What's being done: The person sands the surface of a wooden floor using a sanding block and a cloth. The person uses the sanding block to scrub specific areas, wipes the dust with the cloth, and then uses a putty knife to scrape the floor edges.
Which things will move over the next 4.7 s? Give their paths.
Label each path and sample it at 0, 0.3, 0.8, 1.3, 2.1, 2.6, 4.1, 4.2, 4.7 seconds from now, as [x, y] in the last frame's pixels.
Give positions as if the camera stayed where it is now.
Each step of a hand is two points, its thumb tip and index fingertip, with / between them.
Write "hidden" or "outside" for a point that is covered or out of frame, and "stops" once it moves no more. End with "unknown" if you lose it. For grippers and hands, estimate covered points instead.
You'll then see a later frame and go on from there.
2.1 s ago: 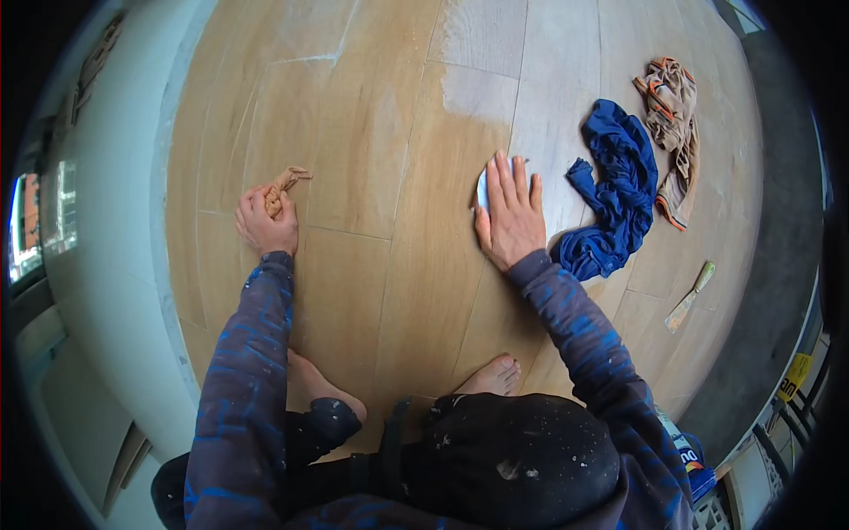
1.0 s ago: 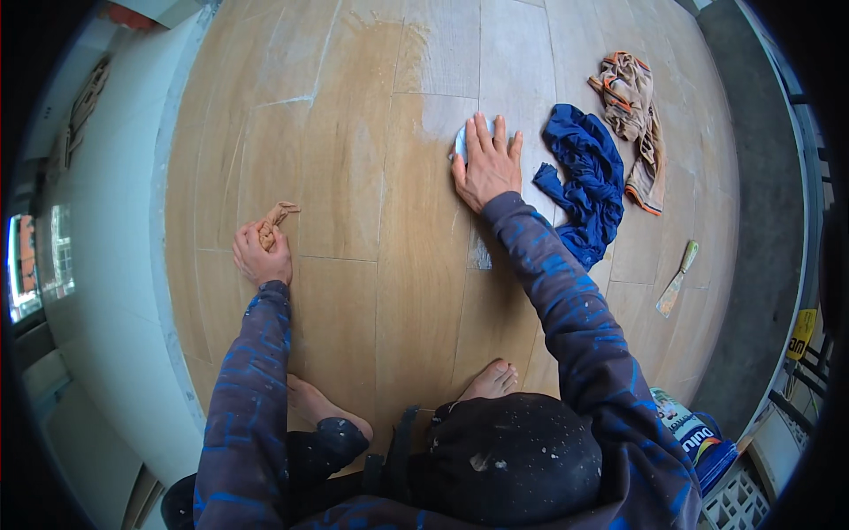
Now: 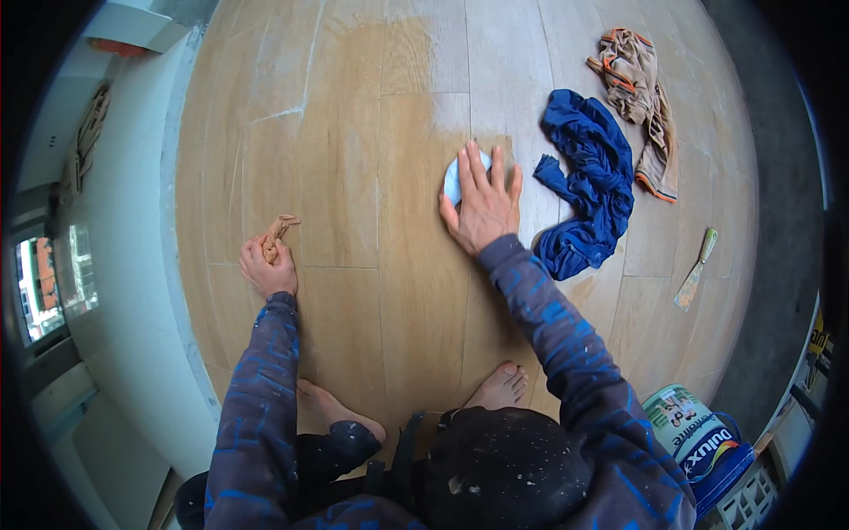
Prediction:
sandpaper pad: [467, 176] [455, 292] [481, 183] [444, 190] [400, 171] [332, 119] [401, 98] [402, 86] [315, 119]
orange cloth: [275, 237] [270, 240] [270, 258] [266, 243] [262, 244] [216, 215] [223, 143] [299, 93] [230, 109]
left hand: [279, 245]/[266, 240] [274, 244]/[259, 237] [423, 323]/[420, 281] [312, 274]/[302, 235] [295, 271]/[285, 249] [265, 225]/[246, 213] [255, 155]/[240, 155] [341, 110]/[328, 109] [247, 117]/[235, 121]
right hand: [445, 198]/[466, 151] [438, 321]/[449, 273] [466, 207]/[474, 163] [432, 222]/[431, 178] [391, 189]/[390, 146] [331, 142]/[327, 104] [410, 127]/[381, 94] [415, 108]/[396, 70] [330, 149]/[296, 126]

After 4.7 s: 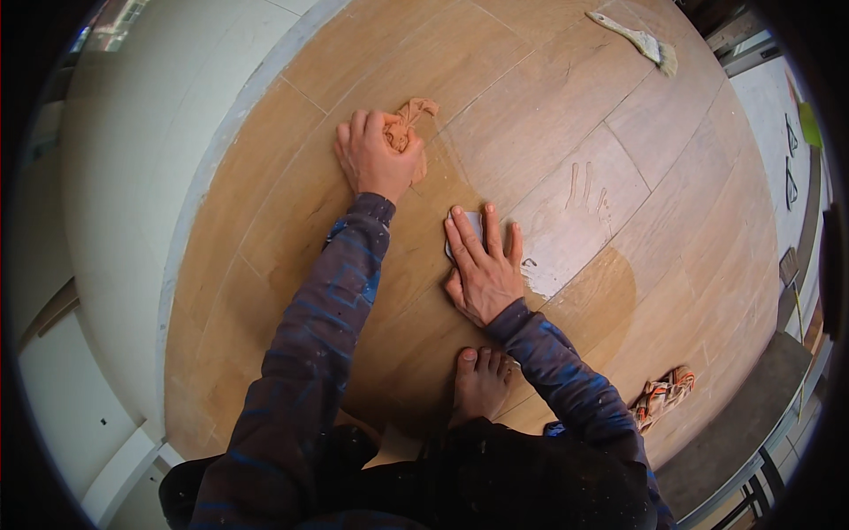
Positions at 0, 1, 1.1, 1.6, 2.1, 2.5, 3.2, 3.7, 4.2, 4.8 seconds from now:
sandpaper pad: [471, 232] [480, 240] [445, 194] [445, 121] [542, 130] [520, 132] [558, 118] [576, 152] [595, 197] [620, 217]
orange cloth: [405, 130] [303, 255] [297, 264] [269, 304] [294, 233] [396, 20] outside [624, 82] [657, 22] [655, 25]
left hand: [408, 131]/[392, 125] [321, 253]/[301, 245] [309, 263]/[288, 258] [275, 303]/[250, 313] [318, 232]/[293, 222] [408, 32]/[395, 16] outside [596, 110]/[604, 87] [614, 58]/[606, 31] [596, 27]/[621, 6]
right hand: [455, 275]/[450, 220] [488, 286]/[461, 238] [448, 238]/[426, 187] [443, 147]/[435, 100] [525, 152]/[534, 108] [506, 161]/[520, 114] [522, 137]/[550, 103] [511, 133]/[535, 104] [611, 202]/[605, 183] [641, 165]/[640, 170]

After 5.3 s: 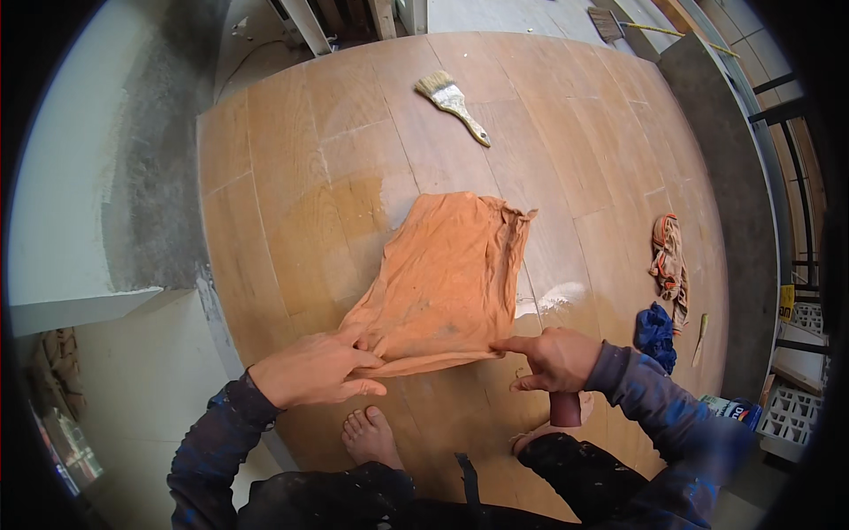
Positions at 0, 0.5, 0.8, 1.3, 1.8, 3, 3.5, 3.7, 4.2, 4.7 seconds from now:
sandpaper pad: [565, 408] [465, 181] [549, 213] [531, 225] [561, 230] [412, 273] [428, 248] [427, 159] [420, 197] [432, 179]
orange cloth: [444, 282] [427, 281] [398, 243] [410, 92] [420, 268] [293, 233] [295, 235] [300, 238] [285, 246] [283, 247]
white-handled paintbrush: [452, 102] [443, 101] [530, 134] [517, 143] [547, 208] [547, 200] stops
left hand: [371, 386]/[381, 364] [464, 304]/[455, 258] [420, 233]/[397, 193] [455, 79]/[440, 57] [436, 314]/[446, 273] [284, 247]/[263, 217] [281, 254]/[261, 225] [290, 264]/[266, 236] [281, 268]/[255, 243] [281, 268]/[254, 242]
right hand: [516, 388]/[505, 357] [459, 140]/[474, 134] [555, 175]/[564, 170] [558, 189]/[561, 181] [591, 198]/[584, 193] [383, 313]/[391, 267] [402, 290]/[410, 240] [404, 202]/[415, 158] [395, 245]/[406, 194] [402, 215]/[419, 172]

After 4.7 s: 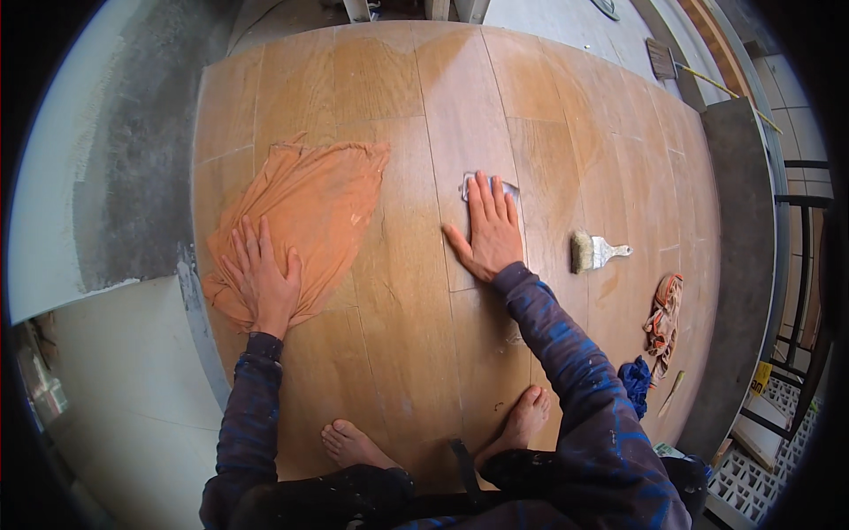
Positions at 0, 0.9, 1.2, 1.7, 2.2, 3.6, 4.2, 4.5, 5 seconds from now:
sandpaper pad: [490, 191] [462, 195] [462, 201] [472, 213] [502, 174] [514, 118] [530, 68] [501, 123] [510, 49]
right hand: [446, 223]/[476, 177] [415, 232]/[446, 185] [416, 238]/[446, 189] [435, 258]/[454, 204] [479, 216]/[488, 167] [481, 145]/[500, 107] [496, 78]/[517, 55] [469, 157]/[486, 113] [476, 61]/[496, 38]

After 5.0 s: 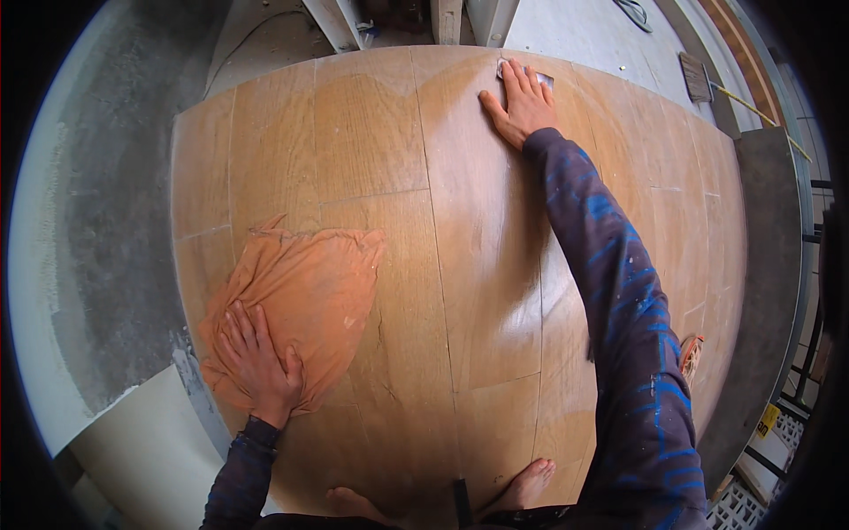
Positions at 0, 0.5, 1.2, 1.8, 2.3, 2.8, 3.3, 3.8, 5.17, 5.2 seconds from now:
sandpaper pad: [525, 78] [463, 122] [485, 127] [461, 157] [475, 125] [464, 208] [490, 235] hidden [558, 258] [575, 255]
orange cloth: [292, 311] [282, 316] [292, 312] [293, 311] [294, 309] [288, 314] [292, 306] [278, 309] [271, 310] [282, 306]
right hand: [483, 95]/[508, 62] [419, 159]/[444, 108] [444, 165]/[470, 115] [425, 198]/[439, 141] [439, 166]/[454, 113] [423, 253]/[441, 194] [447, 278]/[472, 221] unknown

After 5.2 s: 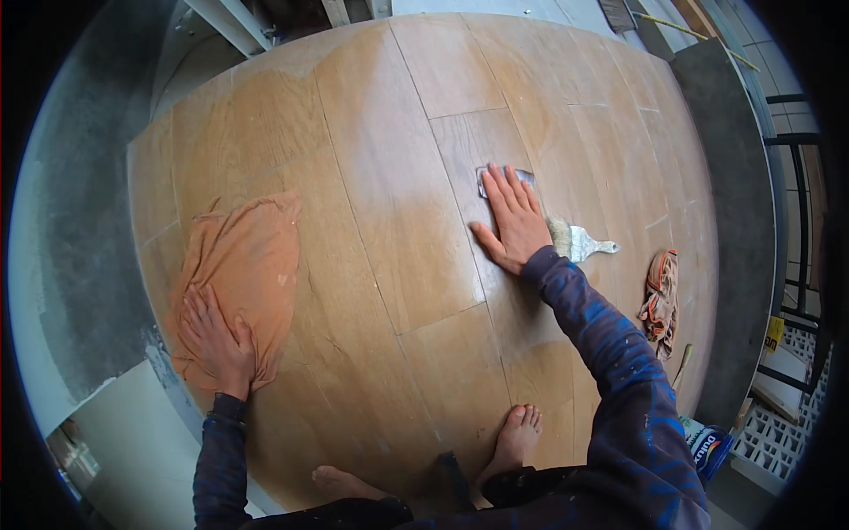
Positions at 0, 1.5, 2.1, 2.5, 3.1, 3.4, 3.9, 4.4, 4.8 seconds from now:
sandpaper pad: [505, 182] [469, 77] [479, 73] [481, 64] [486, 45] [461, 44] [429, 57] [402, 39] [324, 84]
left hand: [234, 318]/[205, 285] [242, 328]/[210, 292] [246, 332]/[212, 294] [248, 334]/[213, 295] [256, 329]/[220, 291] unknown
right hand: [473, 223]/[487, 173] [451, 117]/[453, 73] [454, 102]/[467, 68] [450, 81]/[473, 53] [450, 67]/[472, 40] [432, 69]/[445, 37] [399, 90]/[412, 53] [364, 68]/[386, 34] [298, 129]/[306, 83]

